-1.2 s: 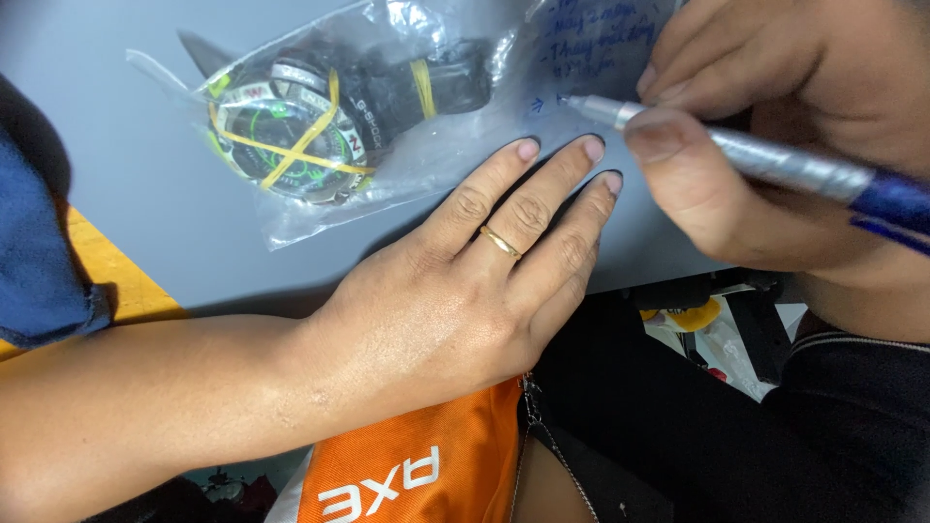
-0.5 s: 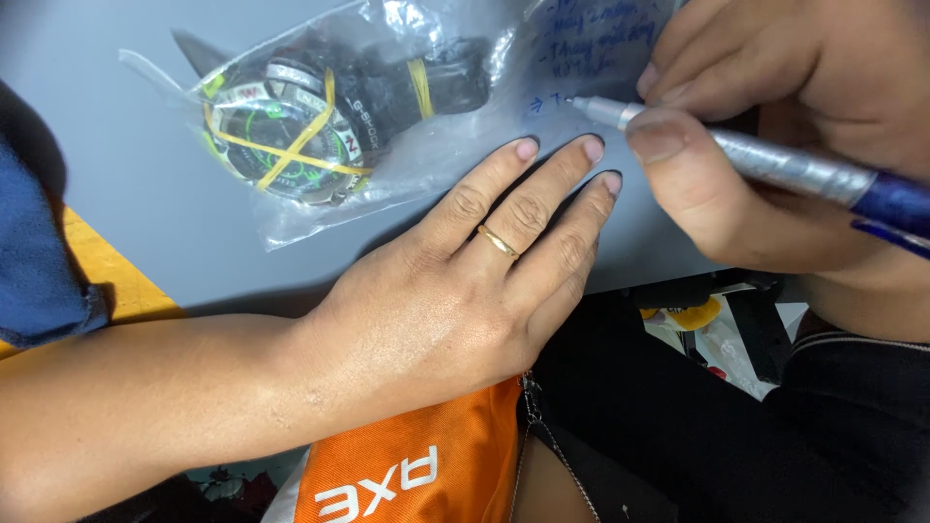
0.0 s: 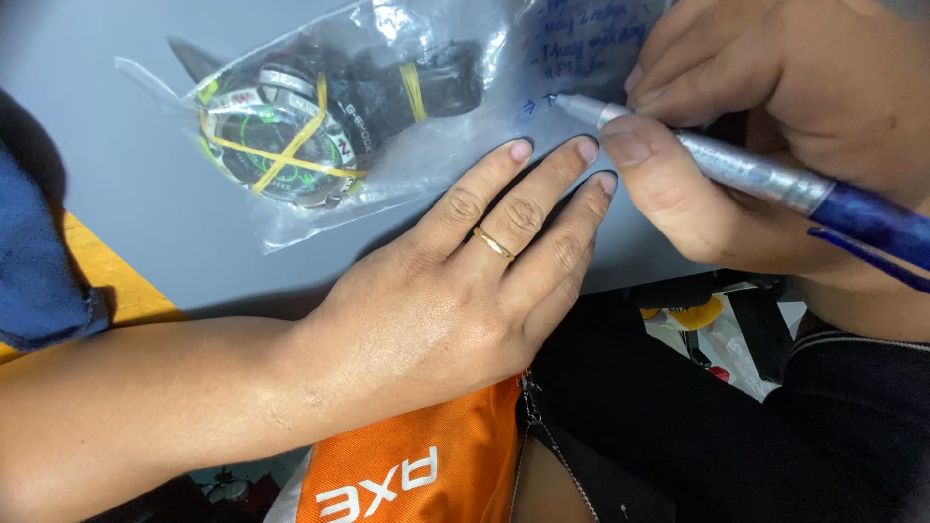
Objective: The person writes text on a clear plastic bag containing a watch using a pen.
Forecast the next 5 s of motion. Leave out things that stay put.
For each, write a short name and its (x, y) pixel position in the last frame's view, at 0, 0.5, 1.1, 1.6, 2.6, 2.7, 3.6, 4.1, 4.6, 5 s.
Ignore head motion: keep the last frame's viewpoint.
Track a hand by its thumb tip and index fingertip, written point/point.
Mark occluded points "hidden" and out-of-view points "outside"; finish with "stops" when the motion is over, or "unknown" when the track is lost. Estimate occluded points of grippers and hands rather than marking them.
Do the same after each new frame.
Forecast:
silver and blue pen: (767, 176) (767, 176) (775, 174) (783, 174) (783, 164) (775, 168) (878, 98) (908, 97) outside (895, 78)
left hand: (577, 266)/(587, 219) (581, 264)/(587, 218) (571, 262)/(587, 215) (577, 266)/(581, 220) (578, 268)/(583, 224) (577, 268)/(589, 213) (569, 278)/(614, 248) (559, 282)/(608, 250) (564, 294)/(608, 261) (575, 300)/(618, 261)
right hand: (578, 133)/(628, 184) (596, 138)/(613, 172) (605, 111)/(642, 168) (617, 112)/(654, 165) (609, 99)/(647, 151) (591, 114)/(626, 171) (699, 36)/(736, 50) unknown

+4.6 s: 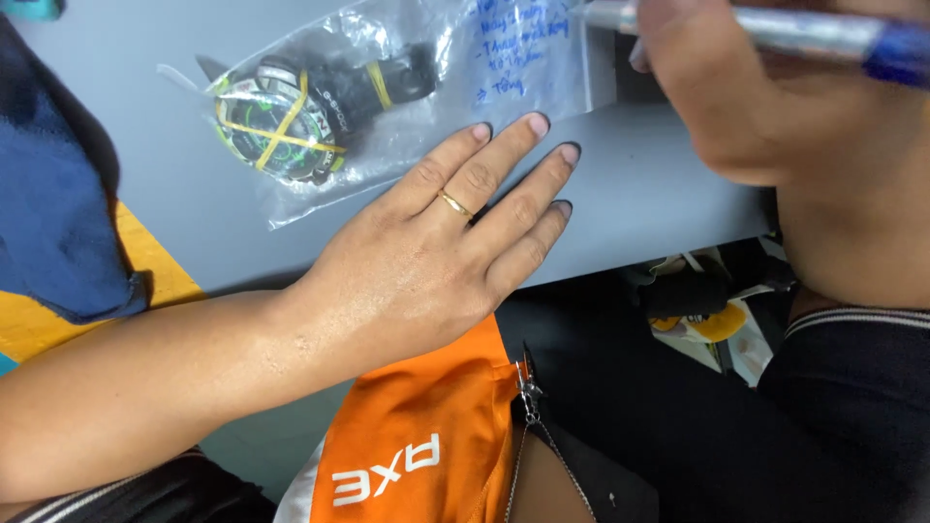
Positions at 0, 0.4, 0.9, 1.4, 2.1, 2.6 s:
silver and blue pen: (806, 35) (780, 28) (775, 7) (733, 16) (743, 17) (738, 47)
left hand: (522, 238)/(558, 207) (528, 237)/(563, 203) (526, 225)/(559, 194) (525, 214)/(553, 188) stops
right hand: (678, 47)/outside (629, 68)/(626, 27) outside outside outside outside/(610, 16)

